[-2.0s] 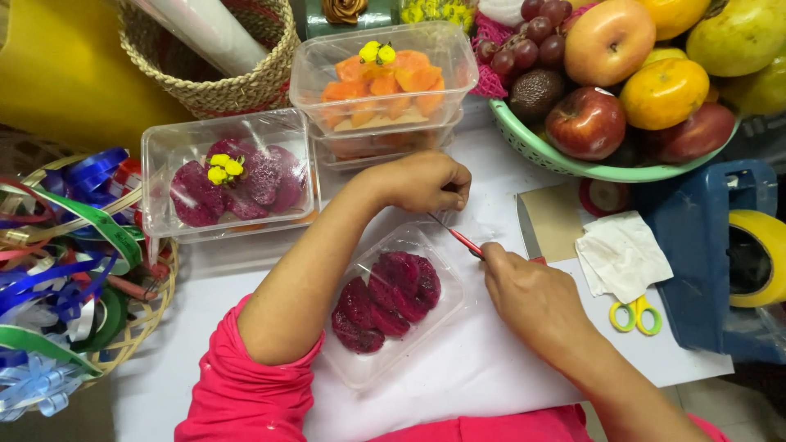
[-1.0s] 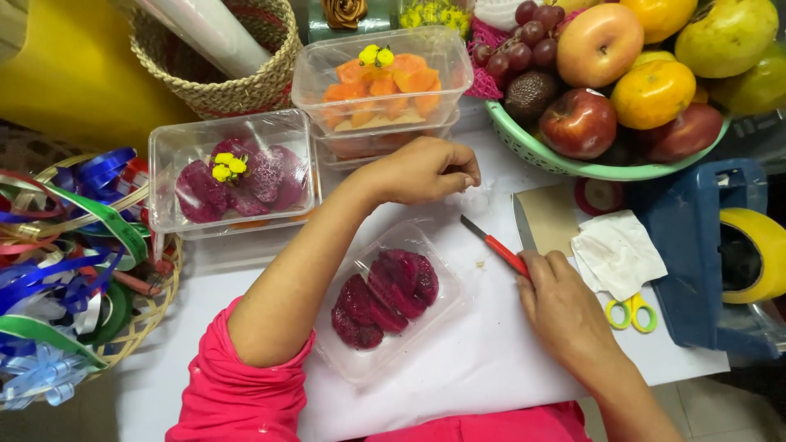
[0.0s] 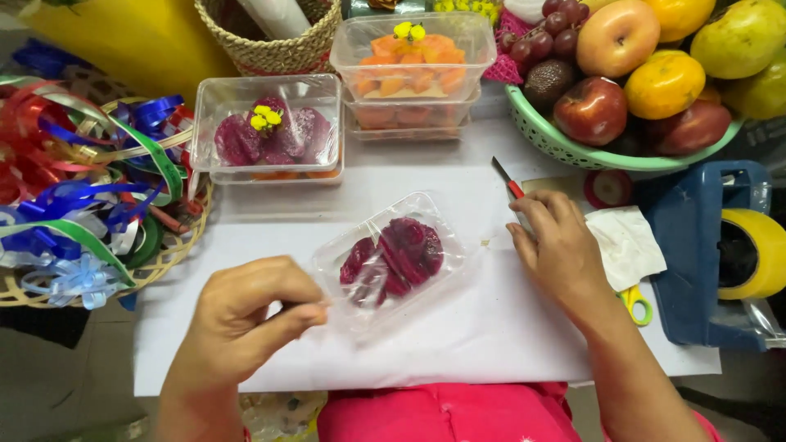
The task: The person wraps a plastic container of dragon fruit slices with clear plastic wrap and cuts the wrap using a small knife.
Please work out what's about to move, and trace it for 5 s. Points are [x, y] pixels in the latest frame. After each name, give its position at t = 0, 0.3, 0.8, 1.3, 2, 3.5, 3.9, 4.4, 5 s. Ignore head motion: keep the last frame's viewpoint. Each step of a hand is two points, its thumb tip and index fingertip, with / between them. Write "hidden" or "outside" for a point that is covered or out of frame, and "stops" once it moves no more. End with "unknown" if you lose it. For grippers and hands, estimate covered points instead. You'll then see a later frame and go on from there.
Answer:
clear plastic container of dragon fruit slices: [392, 260] [392, 260] [392, 260] [391, 262] [408, 242] [420, 221] [419, 220] [413, 228] [412, 227]
slim red craft knife: [519, 196] [505, 196] [504, 210] stops
scrap of clear plastic wrap: [354, 301] [182, 388] [279, 412] hidden hidden hidden hidden hidden hidden
left hand: [327, 311]/[317, 318] [149, 394]/[162, 384] [279, 400]/[269, 392] [296, 422]/[304, 433] [324, 271]/[332, 255] [341, 218]/[339, 202] [341, 213]/[352, 207] [339, 233]/[345, 218] [307, 218]/[299, 200]
right hand: [516, 227]/[517, 207] [486, 220]/[484, 205] [470, 230]/[460, 214] [457, 207]/[447, 195] [474, 212]/[473, 188] [485, 207]/[488, 198] [477, 212]/[474, 204] [475, 219]/[471, 210] [486, 209]/[483, 196]

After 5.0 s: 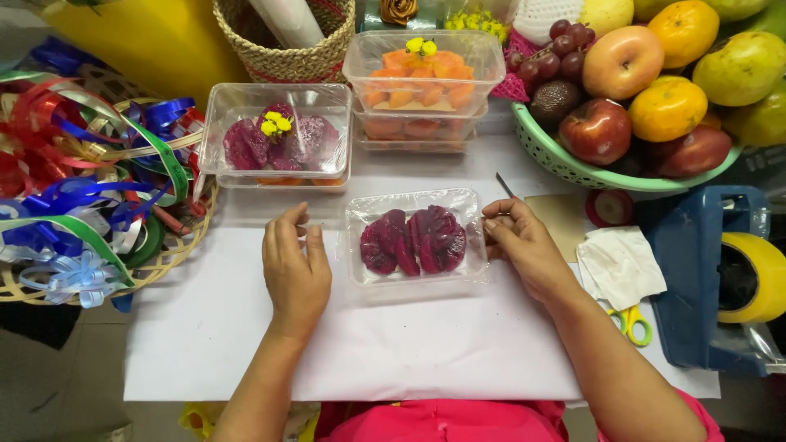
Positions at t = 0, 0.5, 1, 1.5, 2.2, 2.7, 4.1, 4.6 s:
left hand: [311, 227]/[304, 208] [489, 258]/[475, 193] [489, 288]/[485, 197] [481, 297]/[489, 189] [473, 306]/[489, 199] [468, 306]/[488, 197] [471, 307]/[487, 209] [469, 308]/[489, 203]
right hand: [489, 225]/[486, 212] [488, 228]/[489, 211] [483, 232]/[485, 211] [486, 237]/[483, 215] [480, 239]/[479, 218] [479, 248]/[474, 221] [487, 226]/[484, 219] [482, 234]/[485, 215]

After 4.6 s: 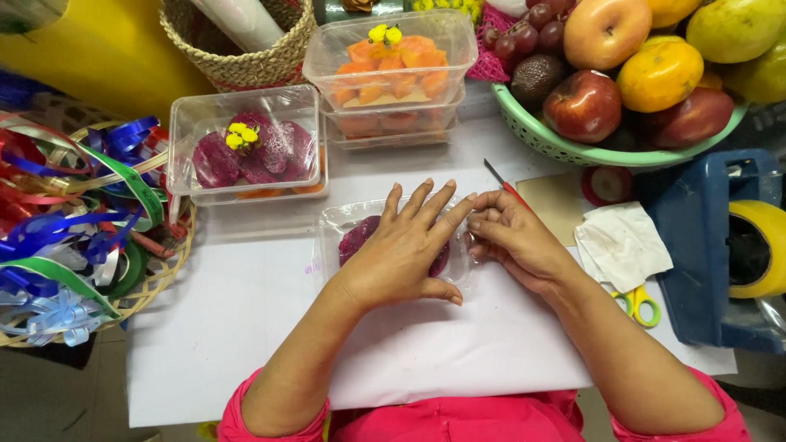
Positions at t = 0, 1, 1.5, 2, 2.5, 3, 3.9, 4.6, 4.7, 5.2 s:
strip of clear tape: hidden hidden hidden [774, 317] [766, 316] outside [784, 328] outside stops
left hand: [461, 307]/[472, 195] [455, 306]/[467, 223] [452, 302]/[460, 227] stops
right hand: [470, 226]/[474, 206] [457, 237]/[463, 223] [488, 235]/[476, 225] outside outside/[770, 315] outside outside [783, 346]/[777, 360] outside/[784, 359] outside

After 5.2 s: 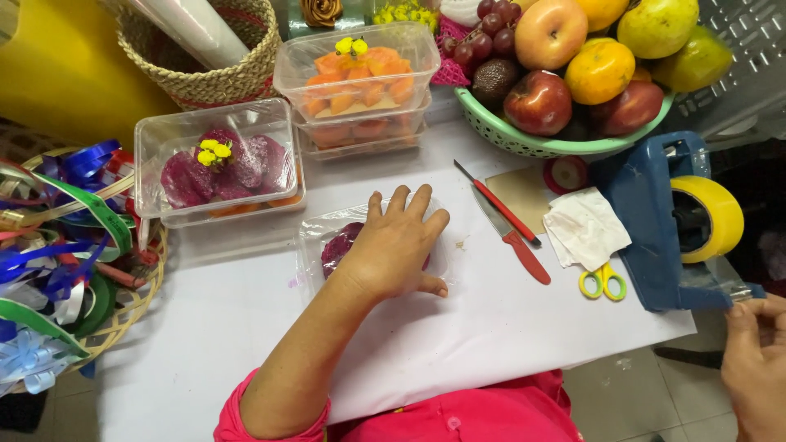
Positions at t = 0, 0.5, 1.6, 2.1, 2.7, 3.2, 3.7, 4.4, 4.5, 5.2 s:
strip of clear tape: [739, 296] hidden [451, 240] [447, 236] [446, 240] [444, 240] [443, 241] stops
left hand: [444, 296]/[437, 224] [442, 292]/[440, 225] [444, 295]/[442, 221] [442, 294]/[441, 220] [444, 292]/[452, 218] [444, 295]/[451, 215] [441, 295]/[452, 213] [432, 297]/[437, 231] stops
right hand: [739, 306]/[741, 307] [727, 307]/[729, 307] [455, 230]/[457, 204] [444, 232]/[447, 208] [442, 233]/[443, 205] [437, 232]/[444, 229] [442, 235]/[441, 232] [436, 236]/[433, 233] stops

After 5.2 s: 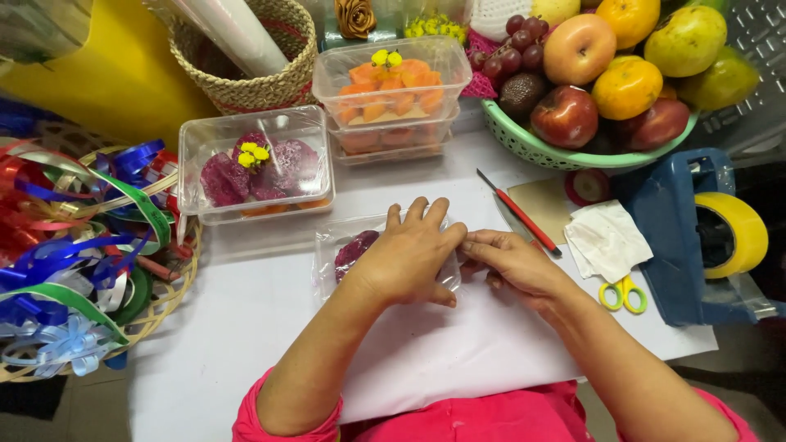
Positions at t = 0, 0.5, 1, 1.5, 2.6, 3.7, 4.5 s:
clear plastic container of dragon fruit slices: [388, 258] [386, 257] [387, 258] [386, 257] [386, 257] [389, 260] [405, 279]
left hand: [447, 303]/[457, 239] [446, 300]/[452, 239] [447, 300]/[453, 233] [447, 299]/[452, 236] [448, 299]/[451, 233] [402, 272]/[375, 213] [393, 350]/[362, 290]
right hand: [461, 247]/[451, 244] [467, 269]/[447, 244] [462, 269]/[444, 241] [463, 268]/[449, 244] [475, 273]/[452, 256] [457, 294]/[460, 249] [468, 218]/[459, 206]

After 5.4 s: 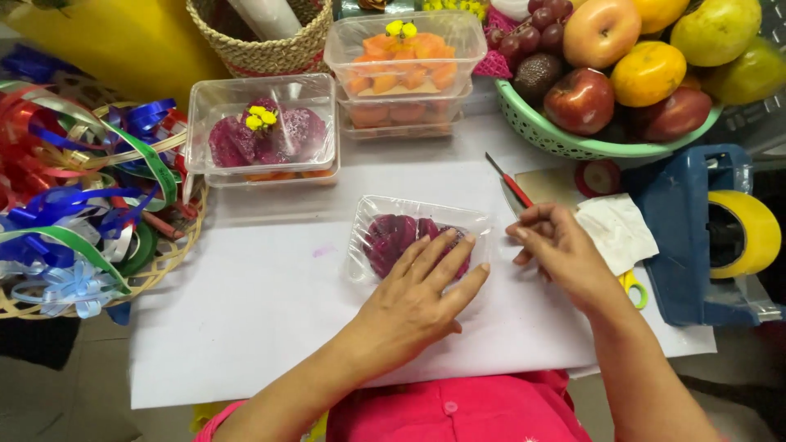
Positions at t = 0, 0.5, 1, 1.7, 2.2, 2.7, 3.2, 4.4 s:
clear plastic container of dragon fruit slices: [418, 248] [402, 240] [397, 238] [398, 234] [399, 250] stops
left hand: [456, 327]/[482, 270] [449, 286]/[475, 222] [378, 226]/[369, 178] [418, 237]/[407, 195] [468, 211]/[458, 210] [463, 196]/[458, 207] [454, 199]/[444, 211] [455, 196]/[435, 207]
right hand: [520, 231]/[524, 221] [479, 228]/[478, 205] [467, 217]/[461, 212] [462, 224]/[466, 209] [460, 224]/[465, 208] [458, 229]/[461, 216] [456, 229]/[462, 222] [445, 282]/[475, 223]

